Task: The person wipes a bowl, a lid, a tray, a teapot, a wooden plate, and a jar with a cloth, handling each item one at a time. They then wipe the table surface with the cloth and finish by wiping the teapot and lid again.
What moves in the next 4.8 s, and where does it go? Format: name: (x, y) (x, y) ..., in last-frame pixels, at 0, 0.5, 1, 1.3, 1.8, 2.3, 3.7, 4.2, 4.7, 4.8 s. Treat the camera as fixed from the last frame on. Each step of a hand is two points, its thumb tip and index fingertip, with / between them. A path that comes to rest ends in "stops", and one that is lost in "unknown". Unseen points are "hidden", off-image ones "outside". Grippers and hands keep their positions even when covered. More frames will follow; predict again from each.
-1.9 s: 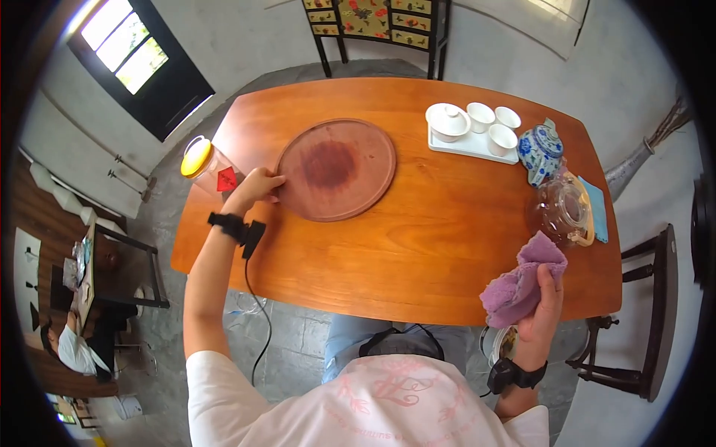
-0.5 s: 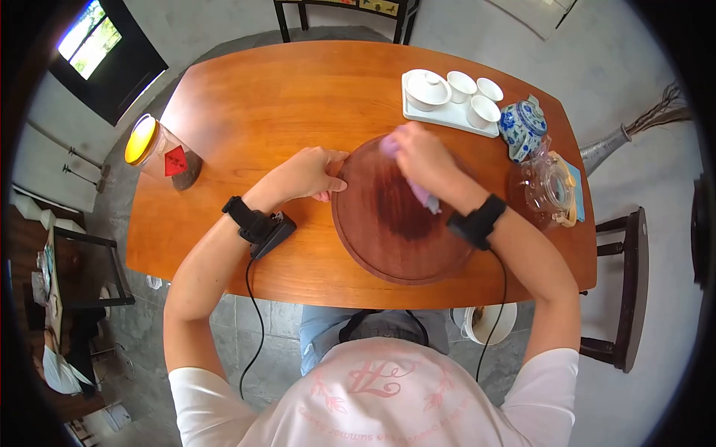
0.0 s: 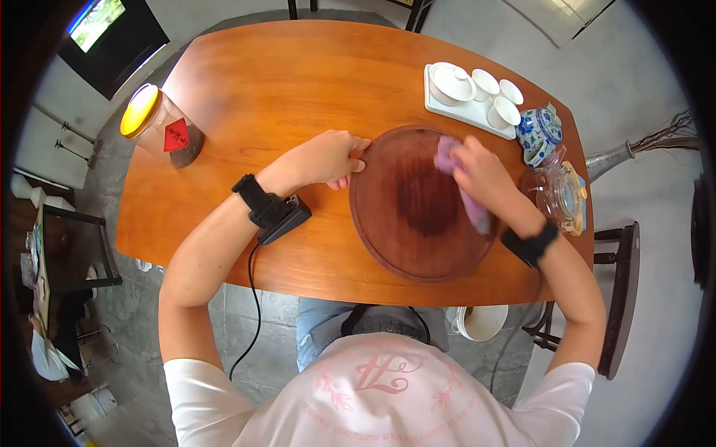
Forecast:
purple cleaning cloth: (459, 173) (395, 253) (376, 156) (485, 180) (383, 250) (380, 160) (420, 280) (368, 182) (488, 243) (503, 215)
left hand: (363, 166)/(374, 147) (357, 154)/(368, 153) (362, 168)/(367, 158) (363, 166)/(372, 149) (368, 162)/(383, 145) (368, 162)/(384, 146) (369, 161)/(381, 146) (369, 160)/(382, 144) (371, 167)/(380, 148) (388, 187)/(394, 162)
right hand: (458, 172)/(454, 166) (416, 262)/(404, 260) (394, 164)/(388, 158) (488, 179)/(484, 179) (397, 245)/(396, 243) (392, 174)/(391, 173) (441, 281)/(435, 276) (393, 203)/(382, 193) (507, 248)/(500, 247) (520, 234)/(512, 227)

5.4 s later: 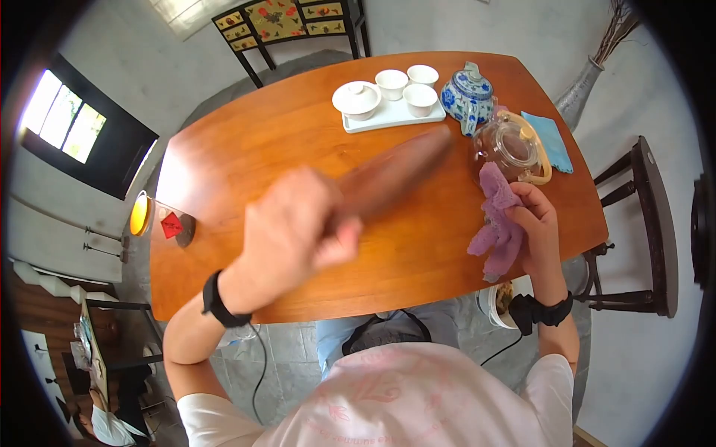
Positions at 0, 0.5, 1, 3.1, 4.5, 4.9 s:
round wooden tray: (386, 179) (307, 164) (272, 166) (263, 180) (266, 172) (251, 175)
purple cleaning cloth: (497, 223) (306, 68) (395, 133) (268, 82) (273, 236) (365, 165)
left hand: (345, 218)/(328, 208) (299, 140)/(281, 112) (218, 191)/(199, 160) (194, 186)/(206, 179) (192, 181)/(208, 181) (168, 196)/(184, 176)
right hand: (508, 209)/(503, 187) (358, 106)/(345, 73) (385, 103)/(369, 101) (285, 95)/(270, 95) (286, 275)/(273, 268) (377, 161)/(366, 155)

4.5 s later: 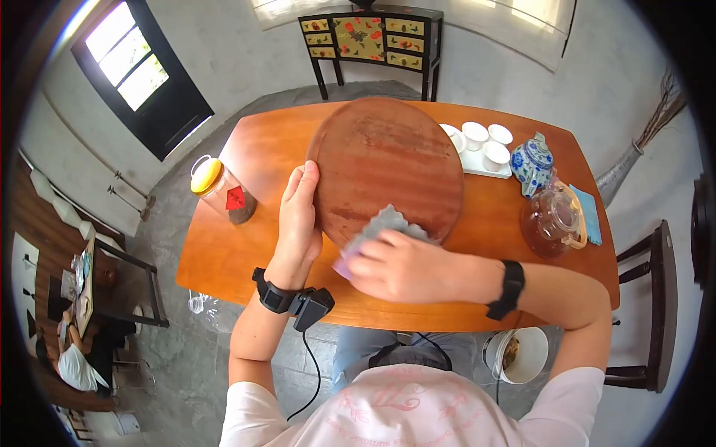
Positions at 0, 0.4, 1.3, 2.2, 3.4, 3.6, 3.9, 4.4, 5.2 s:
round wooden tray: (385, 179) (365, 176) (377, 216) (403, 261) (414, 233) (439, 232) (453, 236) (459, 232) (476, 233)
purple cleaning cloth: (375, 237) (458, 200) (455, 147) (504, 293) (515, 275) (526, 284) (524, 283) (458, 251) (326, 227)
left hand: (309, 161)/(323, 166) (278, 164)/(293, 153) (340, 189)/(333, 185) (372, 317)/(369, 306) (376, 229)/(382, 223) (407, 225)/(414, 222) (419, 228)/(422, 228) (405, 219)/(405, 237) (310, 204)/(316, 204)
right hand: (375, 275)/(366, 265) (468, 199)/(461, 191) (452, 142)/(440, 134) (496, 228)/(469, 222) (522, 254)/(519, 238) (534, 263)/(532, 245) (533, 265)/(530, 246) (471, 241)/(463, 214) (346, 230)/(340, 204)

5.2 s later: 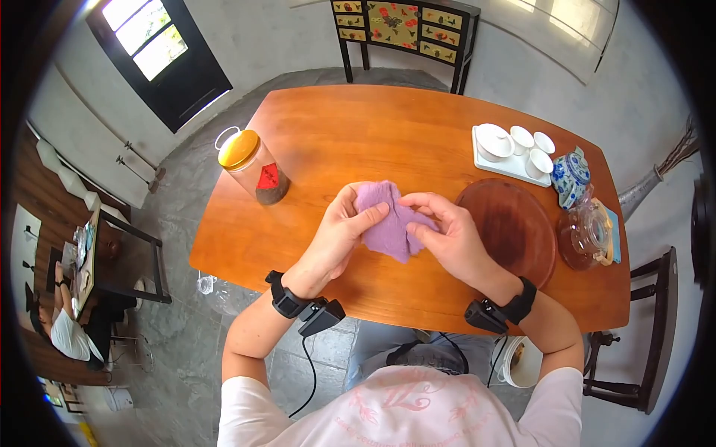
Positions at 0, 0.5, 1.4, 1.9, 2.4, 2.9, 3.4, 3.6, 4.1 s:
purple cleaning cloth: (390, 220) (394, 180) (377, 188) (481, 202) (486, 204) (494, 207) (504, 235) (500, 220) (481, 229)
clear jar with gold lid: (254, 167) (254, 167) (367, 192) (441, 208) (443, 208) (447, 198) (449, 191) (451, 182) (456, 164)
left hand: (376, 194)/(380, 193) (261, 181)/(224, 158) (393, 253)/(358, 172) (460, 248)/(455, 190) (455, 246)/(447, 172) (452, 237)/(449, 166) (474, 240)/(432, 156) (481, 234)/(436, 160) (480, 212)/(407, 137)
right hand: (412, 226)/(407, 197) (382, 191)/(385, 166) (395, 240)/(374, 190) (470, 231)/(460, 189) (479, 223)/(476, 167) (474, 238)/(488, 173) (512, 216)/(488, 167) (503, 208)/(516, 142) (479, 217)/(517, 155)

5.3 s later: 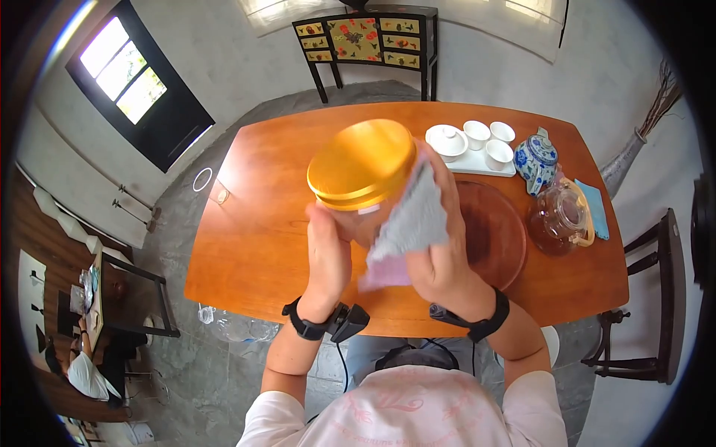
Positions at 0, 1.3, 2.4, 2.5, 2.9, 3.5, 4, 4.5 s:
purple cleaning cloth: (409, 223) (440, 200) (402, 256) (401, 261) (445, 277) (566, 306) (572, 306) (616, 334)
clear jar with gold lid: (365, 188) (388, 210) (354, 176) (354, 174) (398, 204) (539, 257) (577, 270) (573, 270)
left hand: (320, 205)/(340, 165) (349, 238)/(365, 173) (380, 241)/(334, 160) (388, 241)/(334, 161) (402, 261)/(374, 180) (550, 291)/(535, 207) (571, 299)/(580, 237) (561, 345)/(591, 282)
right hand: (404, 218)/(415, 156) (422, 172)/(414, 135) (429, 187)/(382, 192) (429, 194)/(383, 201) (420, 248)/(413, 224) (542, 299)/(550, 277) (595, 292)/(592, 276) (627, 327)/(632, 304)

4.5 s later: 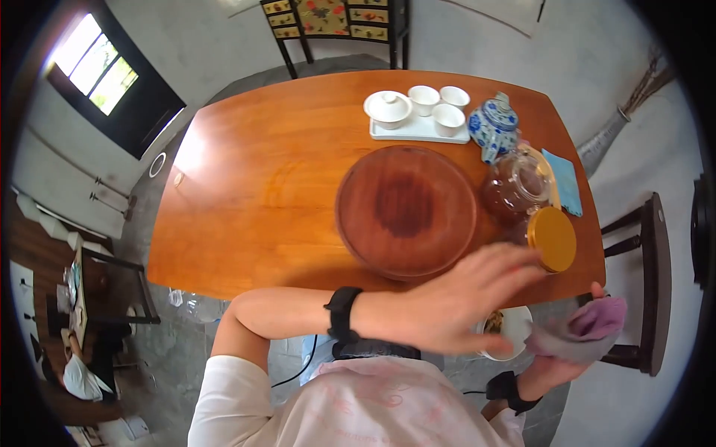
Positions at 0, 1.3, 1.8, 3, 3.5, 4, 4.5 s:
purple cleaning cloth: (582, 329) (275, 185) (295, 100) (220, 130) (202, 200) (210, 223) (210, 223)
clear plastic cup: (167, 171) (167, 171) (167, 171) (167, 171) (167, 171) (167, 171) (183, 158)
left hand: (501, 340)/(539, 265) (294, 211)/(303, 180) (318, 105)/(318, 92) (240, 118)/(230, 115) (222, 201)/(212, 180) (180, 175)/(163, 150) (184, 160)/(177, 138)
right hand: (595, 322)/(605, 294) (370, 220)/(366, 213) (407, 208)/(404, 207) (357, 196)/(355, 191) (350, 262)/(349, 249) (343, 274)/(342, 257) (337, 261)/(337, 243)

